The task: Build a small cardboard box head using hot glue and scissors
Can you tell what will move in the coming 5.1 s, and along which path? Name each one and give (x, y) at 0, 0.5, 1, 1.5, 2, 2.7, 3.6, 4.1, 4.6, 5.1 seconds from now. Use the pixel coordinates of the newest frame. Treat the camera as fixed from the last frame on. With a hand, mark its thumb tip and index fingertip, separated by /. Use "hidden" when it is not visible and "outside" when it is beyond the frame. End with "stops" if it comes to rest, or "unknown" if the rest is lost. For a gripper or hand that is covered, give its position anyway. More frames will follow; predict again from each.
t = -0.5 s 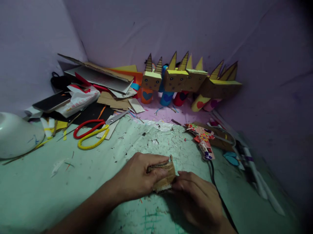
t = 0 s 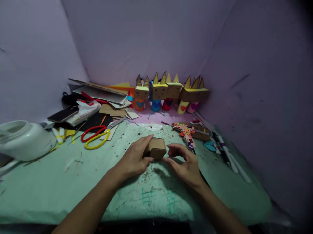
small brown cardboard box: (156, 148) (152, 141) (150, 139) (154, 138) (149, 132) (155, 137) (154, 140) stops
left hand: (152, 159)/(155, 135) (152, 143)/(144, 129) (141, 132)/(144, 125) (154, 140)/(147, 127) (153, 140)/(146, 126) (158, 142)/(152, 133) (159, 146)/(150, 132) stops
right hand: (164, 156)/(166, 147) (153, 151)/(161, 130) (152, 156)/(157, 129) (154, 145)/(160, 129) (162, 145)/(170, 135) (158, 145)/(157, 144) (157, 148)/(157, 150) (159, 147)/(161, 156) (150, 155)/(148, 154) (150, 154)/(150, 150)

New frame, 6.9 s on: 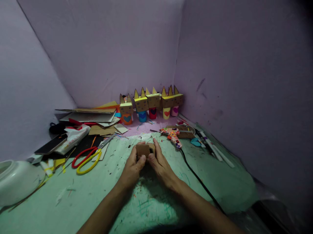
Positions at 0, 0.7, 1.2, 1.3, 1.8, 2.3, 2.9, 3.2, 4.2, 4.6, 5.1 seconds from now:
small brown cardboard box: (144, 151) (149, 153) (144, 157) (143, 159) (142, 158) (147, 157) (144, 159) (143, 159) (145, 161) (145, 160) (145, 158)
left hand: (148, 153)/(145, 143) (146, 156)/(142, 143) (143, 158)/(144, 141) (148, 166)/(146, 142) (132, 149)/(143, 148) (141, 157)/(147, 150) (133, 154)/(141, 148) (131, 154)/(140, 149) (140, 179)/(140, 146) (140, 164)/(139, 145) (141, 162)/(140, 144)
right hand: (149, 152)/(152, 139) (147, 155)/(151, 140) (145, 165)/(147, 140) (142, 168)/(145, 142) (140, 165)/(142, 148) (143, 166)/(151, 139) (149, 159)/(148, 147) (148, 159)/(147, 149) (149, 169)/(148, 147) (150, 169)/(147, 147) (148, 169)/(148, 152)

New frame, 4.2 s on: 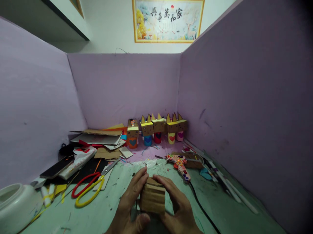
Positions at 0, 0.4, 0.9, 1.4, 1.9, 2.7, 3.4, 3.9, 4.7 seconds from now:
small brown cardboard box: (153, 196) (152, 195) (152, 192) (153, 189) (153, 191) (150, 194) (149, 197) (151, 195) (150, 194)
left hand: (147, 220)/(147, 177) (147, 200)/(146, 175) (147, 197)/(147, 174) (153, 204)/(146, 170) (151, 203)/(152, 177) (148, 209)/(154, 189) (147, 208)/(153, 191) (146, 207)/(151, 190) (145, 206)/(149, 186)
right hand: (156, 207)/(156, 179) (157, 207)/(155, 180) (155, 208)/(156, 185) (156, 200)/(156, 178) (155, 201)/(154, 178) (156, 202)/(151, 189) (157, 202)/(151, 191) (156, 203)/(155, 185) (156, 202)/(156, 196)

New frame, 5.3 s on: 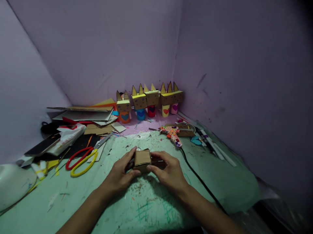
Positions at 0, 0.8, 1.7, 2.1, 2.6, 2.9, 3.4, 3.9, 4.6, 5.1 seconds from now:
small brown cardboard box: (142, 161) (143, 160) (143, 164) (138, 160) (145, 161) (145, 160) (145, 158) (144, 157) (143, 156) (149, 149)
left hand: (137, 169)/(138, 147) (138, 171)/(141, 149) (133, 177)/(137, 150) (139, 173)/(134, 147) (141, 173)/(141, 166) (138, 170)/(140, 174) (135, 171)/(141, 173) (134, 174)/(140, 179) (138, 171)/(139, 171) (128, 162)/(136, 157)
right hand: (148, 166)/(147, 155) (150, 165)/(148, 160) (154, 172)/(147, 156) (145, 186)/(145, 153) (148, 165)/(146, 151) (148, 165)/(145, 152) (148, 165)/(144, 152) (149, 159)/(145, 150) (148, 157)/(140, 149) (160, 141)/(158, 139)

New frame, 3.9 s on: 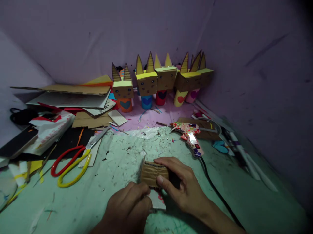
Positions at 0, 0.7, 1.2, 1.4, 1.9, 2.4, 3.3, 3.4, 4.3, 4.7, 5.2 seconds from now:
small brown cardboard box: (154, 179) (153, 180) (161, 168) (161, 168) (160, 168) (159, 176) (159, 177) (160, 177) (159, 169) (158, 174) (156, 177)
left hand: (139, 201)/(148, 209) (143, 192)/(146, 194) (131, 182)/(142, 177) (135, 182)/(143, 176) (141, 183)/(155, 155) (141, 177)/(155, 152) unknown
right hand: (159, 177)/(153, 163) (159, 180)/(148, 166) (176, 151)/(172, 146) (186, 158)/(181, 152) (170, 189)/(162, 184) (169, 205)/(161, 208) (171, 201)/(162, 197) (171, 199)/(162, 196) (172, 186)/(168, 191) (190, 163)/(181, 155) (165, 168)/(155, 154)

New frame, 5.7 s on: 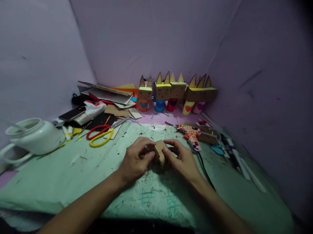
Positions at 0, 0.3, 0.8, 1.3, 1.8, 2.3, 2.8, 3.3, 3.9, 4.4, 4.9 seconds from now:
small brown cardboard box: (159, 154) (158, 154) (157, 151) (156, 149) (156, 149) (157, 148) (156, 149) (156, 149) (154, 147) (143, 135) (150, 140)
left hand: (152, 152)/(156, 145) (153, 159)/(150, 134) (152, 163)/(151, 135) (154, 159)/(150, 134) (148, 146)/(147, 133) (150, 147)/(150, 135) (154, 153)/(151, 135) (153, 156)/(150, 136) (153, 147)/(151, 136) (135, 134)/(139, 124) (148, 137)/(148, 130)
right hand: (163, 148)/(162, 143) (160, 155)/(162, 144) (157, 162)/(163, 143) (156, 162)/(159, 138) (156, 163)/(161, 140) (157, 162)/(163, 140) (154, 162)/(161, 142) (154, 162)/(160, 141) (165, 148)/(159, 134) (174, 141)/(166, 135) (162, 156)/(163, 131)

